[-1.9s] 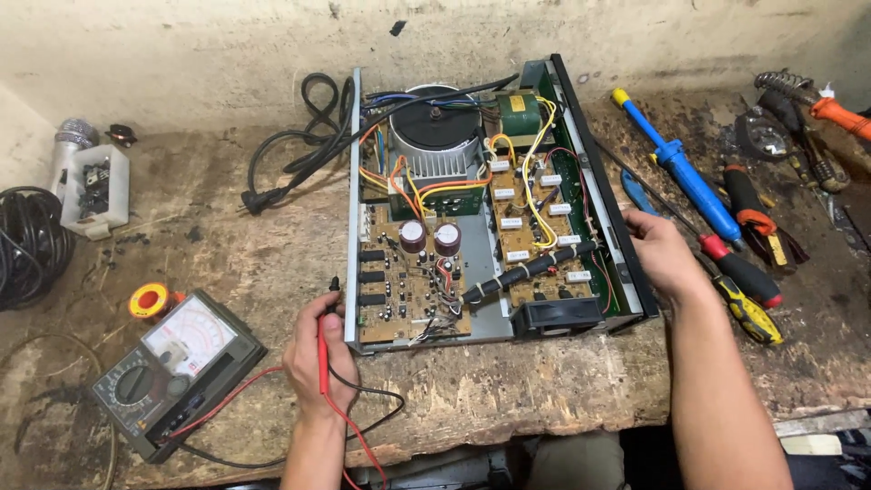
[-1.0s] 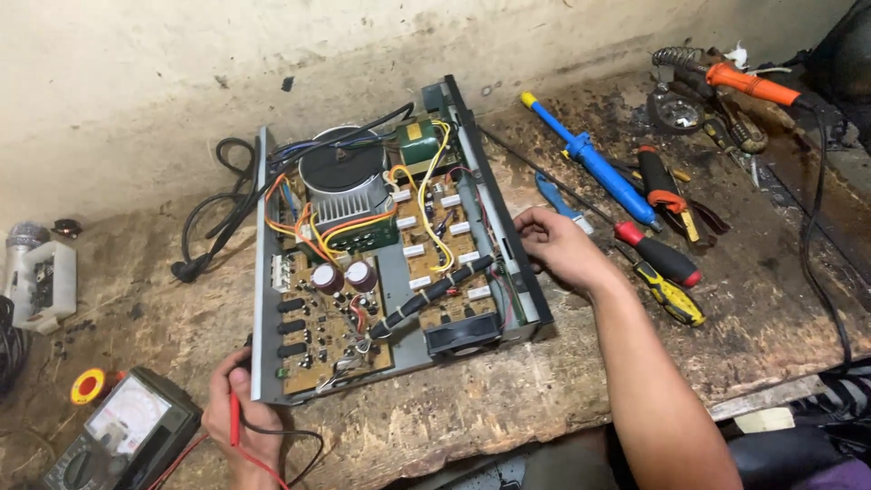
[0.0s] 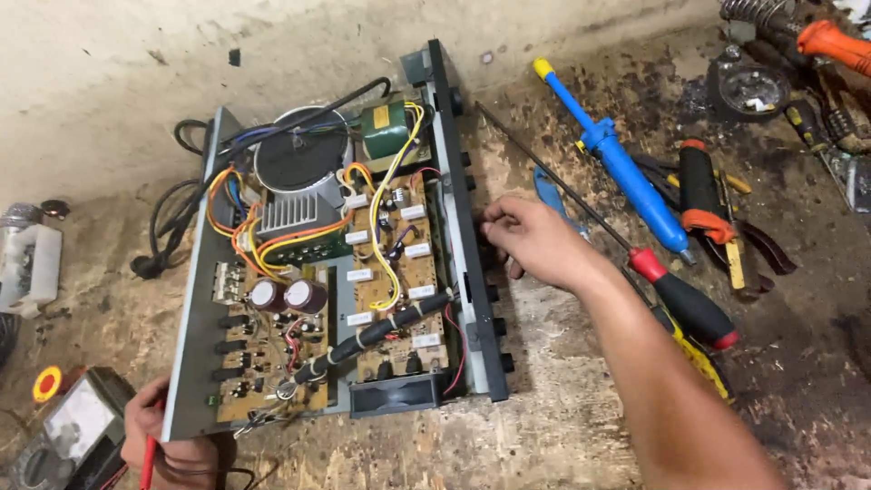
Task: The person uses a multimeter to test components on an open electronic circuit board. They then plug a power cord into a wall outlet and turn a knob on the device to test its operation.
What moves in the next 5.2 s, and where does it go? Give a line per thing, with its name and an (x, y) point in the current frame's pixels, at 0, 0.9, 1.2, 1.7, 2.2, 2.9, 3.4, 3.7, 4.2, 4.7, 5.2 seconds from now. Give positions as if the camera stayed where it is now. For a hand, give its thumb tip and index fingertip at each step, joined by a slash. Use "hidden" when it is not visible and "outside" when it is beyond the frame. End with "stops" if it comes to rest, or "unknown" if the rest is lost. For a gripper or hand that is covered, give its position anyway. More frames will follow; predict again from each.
open amplifier chassis with circuit boards: (333, 252) (334, 252) (335, 249) (333, 252) (302, 263) (283, 273) (279, 277) stops
red and black multimeter test probes: (148, 459) (168, 462) (166, 461) (171, 462) (134, 453) (106, 443) (101, 445) (94, 451) (93, 455) (99, 450) (99, 452)
left hand: (177, 388)/(176, 375) (173, 409)/(162, 381) (169, 408)/(162, 381) (168, 408)/(158, 387) (131, 403)/(109, 398) (109, 385)/(82, 392) (111, 380)/(82, 395) (103, 381)/(74, 399) (99, 384)/(74, 401) (107, 380)/(83, 399) (108, 384)/(81, 398)
right hand: (489, 238)/(481, 227) (492, 269)/(494, 265) (487, 254)/(501, 280) (489, 268)/(495, 275) (457, 307)/(467, 318) (456, 283)/(448, 294) (452, 250)/(442, 233) (440, 239)/(447, 259) (465, 256)/(446, 219) (465, 254)/(451, 208) (467, 254)/(451, 209)

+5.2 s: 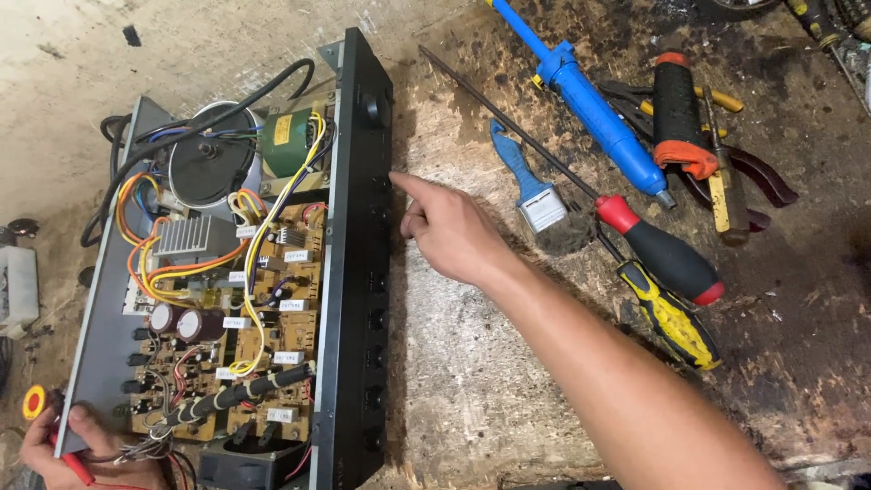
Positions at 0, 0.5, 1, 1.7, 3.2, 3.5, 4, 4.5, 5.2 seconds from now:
open amplifier chassis with circuit boards: (242, 272) (243, 274) (241, 278) (241, 275) (241, 276) (234, 286) (235, 288) stops
left hand: (73, 401)/(52, 417) (70, 401)/(50, 418) (67, 406)/(50, 421) (67, 406)/(51, 416) (65, 412)/(53, 415) (62, 426)/(48, 422) stops
right hand: (415, 226)/(395, 177) (425, 234)/(389, 171) (412, 231)/(394, 175) (415, 229)/(396, 190) (383, 291)/(395, 301) (379, 334)/(398, 348) (381, 380)/(405, 392) (373, 420)/(412, 436) (379, 454)/(416, 454)

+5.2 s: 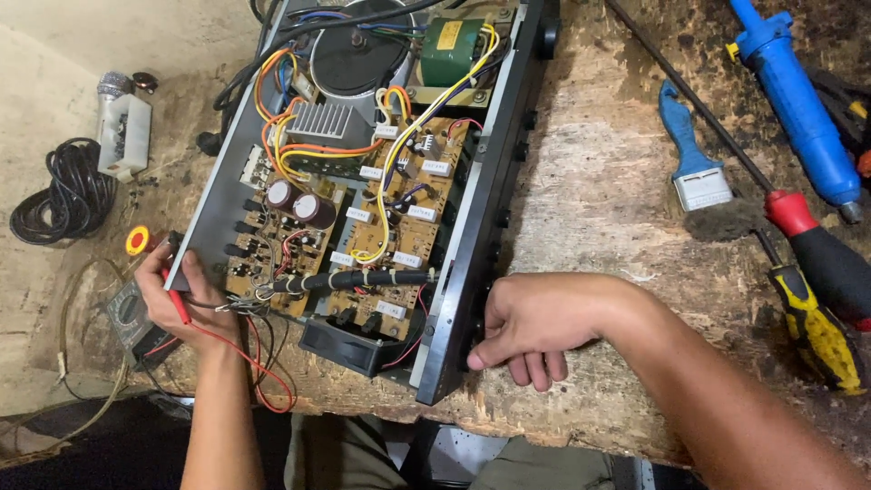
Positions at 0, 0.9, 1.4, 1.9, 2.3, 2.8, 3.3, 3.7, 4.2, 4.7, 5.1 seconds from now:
open amplifier chassis with circuit boards: (367, 180) (347, 202) (397, 165) (436, 157) stops
red and black multimeter test probes: (177, 302) (159, 365) (175, 441) (209, 329) (251, 243) stops
black power cord with plug: (245, 71) (245, 71) (245, 71) (245, 71) (245, 71) (257, 81) outside (109, 3) (128, 32) (139, 51) (42, 34)
left hand: (183, 255)/(168, 251) (130, 351)/(128, 334) (129, 430)/(123, 419) (156, 323)/(148, 302) (172, 277)/(156, 216) (249, 160)/(214, 110) (81, 0)/(98, 12) outside/(2, 11) outside/(59, 52) outside/(40, 94) outside/(15, 144)
right hand: (472, 367)/(501, 379) (493, 345)/(518, 277) (528, 304)/(530, 259) (519, 385)/(534, 347) (465, 417)/(515, 364) (507, 398)/(560, 345) (507, 395)/(574, 340) (505, 387)/(574, 343) outside outside outside

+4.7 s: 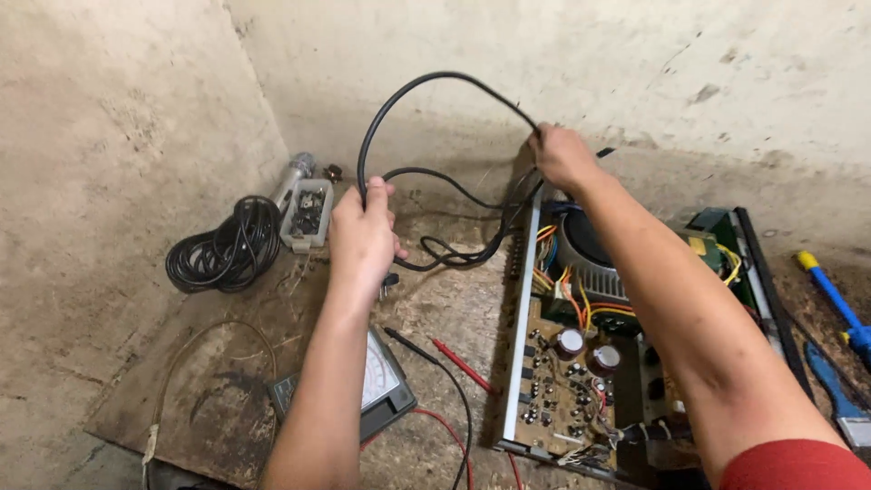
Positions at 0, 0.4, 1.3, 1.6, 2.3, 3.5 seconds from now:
black power cord with plug: (401, 170) (381, 146) (369, 166) (350, 179) (399, 216) (409, 274)
left hand: (368, 179)/(389, 195) (364, 219)/(395, 237) (365, 246)/(396, 245) (357, 246)/(378, 238) (318, 310)/(354, 293) (352, 336)/(378, 328)
right hand: (535, 144)/(537, 151) (519, 128)/(513, 138) (501, 110)/(501, 89) (513, 187)/(529, 181) (485, 177)/(492, 179) (508, 197)/(517, 198)

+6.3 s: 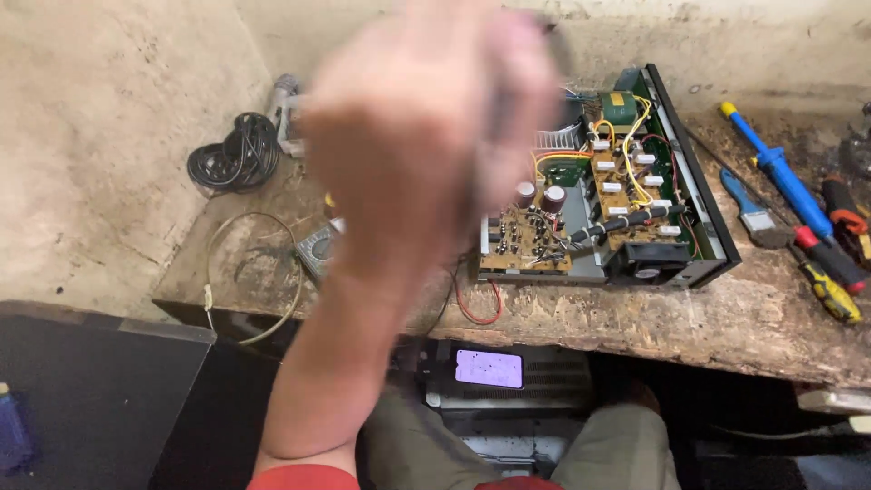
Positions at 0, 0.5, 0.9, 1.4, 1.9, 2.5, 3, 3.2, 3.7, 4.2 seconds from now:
open amplifier chassis with circuit boards: (599, 184) (599, 184) (599, 184) (599, 184) (583, 181) (572, 184) stops
black power cord with plug: (490, 163) (508, 316) (518, 316) (482, 320) (502, 321) (485, 338) (455, 335) (461, 341) (441, 333) (459, 319)
left hand: (514, 38)/(500, 75) (788, 407)/(776, 406) (755, 395)/(761, 378) (661, 336)/(670, 331) (486, 211)/(485, 197) (467, 222)/(457, 200) (539, 463)/(522, 439) (534, 453)/(523, 424) (571, 475)/(574, 472) (473, 449)/(468, 448)

